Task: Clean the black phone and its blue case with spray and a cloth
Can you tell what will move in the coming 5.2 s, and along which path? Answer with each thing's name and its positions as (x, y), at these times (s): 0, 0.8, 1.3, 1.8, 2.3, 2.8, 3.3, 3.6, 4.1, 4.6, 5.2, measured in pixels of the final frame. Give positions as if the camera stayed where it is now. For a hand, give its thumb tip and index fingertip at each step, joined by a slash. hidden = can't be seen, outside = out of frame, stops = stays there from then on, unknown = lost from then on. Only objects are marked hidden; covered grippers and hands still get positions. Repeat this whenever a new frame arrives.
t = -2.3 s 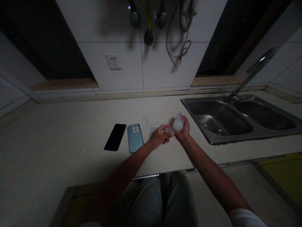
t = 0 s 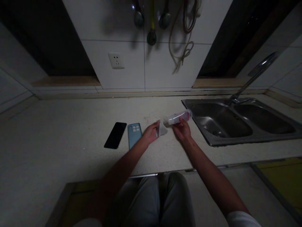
translucent cleaner tube with pink label: (180, 118) (179, 119) (174, 121) (179, 119) (178, 119) (183, 118) (183, 119) (176, 122) (175, 125) (176, 122) (186, 116)
small gray cleaning cloth: (162, 129) (162, 130) (161, 130) (161, 129) (160, 127) (156, 129) (159, 134) (159, 135) (159, 137) (158, 138) (161, 133)
left hand: (160, 122)/(161, 122) (160, 125)/(164, 122) (158, 122)/(161, 122) (158, 122)/(161, 122) (156, 122)/(159, 121) (155, 120)/(159, 122) (163, 125)/(166, 125) (164, 125)/(164, 128) (166, 127)/(165, 129) (164, 128)/(165, 129) (163, 124)/(165, 123)
right hand: (179, 117)/(180, 115) (173, 120)/(177, 117) (168, 123)/(171, 120) (173, 121)/(175, 117) (174, 120)/(177, 117) (186, 115)/(184, 115) (176, 119)/(180, 116) (169, 123)/(173, 119) (168, 126)/(171, 121) (169, 123)/(173, 121) (179, 117)/(185, 115)

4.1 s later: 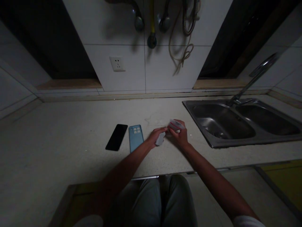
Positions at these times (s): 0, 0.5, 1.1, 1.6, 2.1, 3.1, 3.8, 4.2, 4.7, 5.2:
blue phone case: (136, 137) (136, 137) (136, 137) (136, 137) (136, 137) (137, 137) (160, 133) (161, 131) (157, 130) (156, 132)
translucent cleaner tube with pink label: (176, 126) (177, 123) (187, 118) stops
small gray cleaning cloth: (160, 139) (159, 140) (161, 135) (160, 130) (159, 131) (164, 128) (167, 127) (169, 126) (169, 126) (151, 117)
left hand: (167, 128)/(166, 131) (165, 130)/(166, 130) (164, 126)/(166, 125) (157, 121)/(161, 120) unknown
right hand: (169, 128)/(172, 122) (170, 125)/(174, 123) (180, 119)/(186, 117) (189, 118)/(194, 116) (161, 129)/(160, 122) (165, 127)/(167, 125) (165, 127)/(167, 126) (164, 125)/(166, 126) (167, 122)/(167, 123) (151, 125)/(148, 122)

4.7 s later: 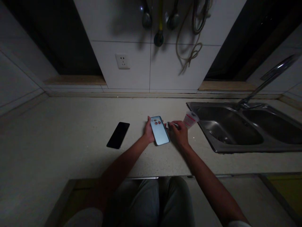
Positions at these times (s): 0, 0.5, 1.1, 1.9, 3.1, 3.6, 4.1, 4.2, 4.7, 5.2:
blue phone case: (159, 131) (158, 133) (155, 127) (156, 131) (156, 130) (157, 131) (152, 127) (152, 128) (156, 129) (154, 132)
small gray cleaning cloth: (172, 127) (154, 117) (154, 134) (162, 119) (161, 127) (154, 131) (159, 131) (160, 129) (168, 128) (166, 129)
left hand: (149, 117)/(162, 121) (149, 117)/(159, 119) (147, 117)/(160, 118) (151, 116)/(160, 119) (152, 116)/(161, 119) (151, 117)/(160, 121) (144, 115)/(156, 117) (144, 114)/(156, 117) (157, 116)/(158, 120) (157, 120)/(158, 121)
right hand: (170, 123)/(170, 124) (154, 125)/(150, 122) (155, 144)/(151, 144) (160, 129)/(158, 123) (159, 125)/(159, 126) (152, 132)/(151, 133) (159, 130)/(159, 131) (161, 125)/(161, 127) (165, 120)/(165, 122) (164, 118)/(161, 123)

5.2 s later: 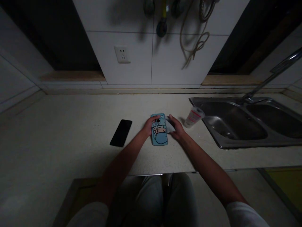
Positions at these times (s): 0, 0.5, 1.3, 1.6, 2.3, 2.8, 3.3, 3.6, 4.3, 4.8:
small gray cleaning cloth: (170, 126) (170, 120) hidden hidden (161, 125) (155, 131) (164, 132) (161, 123) (165, 133) (161, 132)
left hand: (161, 117)/(162, 118) (161, 117)/(163, 117) (154, 112)/(166, 115) (150, 112)/(161, 115) (152, 112)/(164, 113) (150, 113)/(162, 114) (151, 113)/(163, 115) (153, 113)/(165, 115) (151, 114)/(162, 114) (149, 114)/(160, 114)
right hand: (169, 115)/(165, 119) (170, 117)/(170, 116) (157, 131)/(152, 129) (156, 137)/(151, 137) (161, 127)/(158, 123) (156, 142)/(151, 139) (163, 144)/(158, 138) (158, 132)/(156, 122) (165, 142)/(158, 135) (160, 144)/(155, 143)

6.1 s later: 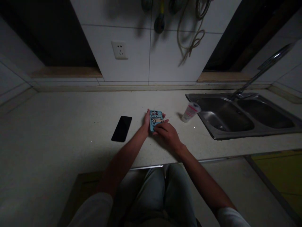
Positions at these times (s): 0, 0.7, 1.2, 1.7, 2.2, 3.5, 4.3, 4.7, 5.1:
black smartphone: (122, 129) (122, 129) (122, 129) (122, 129) (124, 125) (146, 120) (153, 124) (154, 126) (151, 122)
blue phone case: (156, 121) (157, 124) (165, 127) (174, 131) (178, 125) stops
small gray cleaning cloth: (157, 127) (167, 133) (176, 136) (181, 132) (186, 131) (163, 124) (156, 111) (149, 116) (147, 120)
right hand: (154, 134)/(152, 130) (170, 132)/(168, 132) (172, 134)/(171, 130) (179, 132)/(177, 127) (184, 130)/(183, 128) (164, 122)/(163, 115) (156, 113)/(153, 110) (152, 119)/(147, 112) (147, 125)/(144, 123)

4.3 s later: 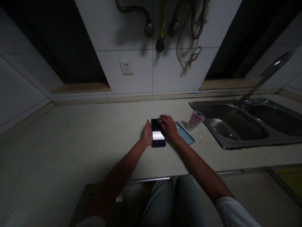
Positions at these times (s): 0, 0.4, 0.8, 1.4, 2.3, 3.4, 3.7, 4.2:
small gray cleaning cloth: (160, 120) (154, 126) (152, 129) (161, 123) (152, 140) (154, 130) (155, 127) (163, 136)
right hand: (161, 123)/(157, 119) (157, 128)/(151, 121) (151, 135)/(149, 133) (165, 121)/(164, 116) (153, 138)/(148, 137) unknown

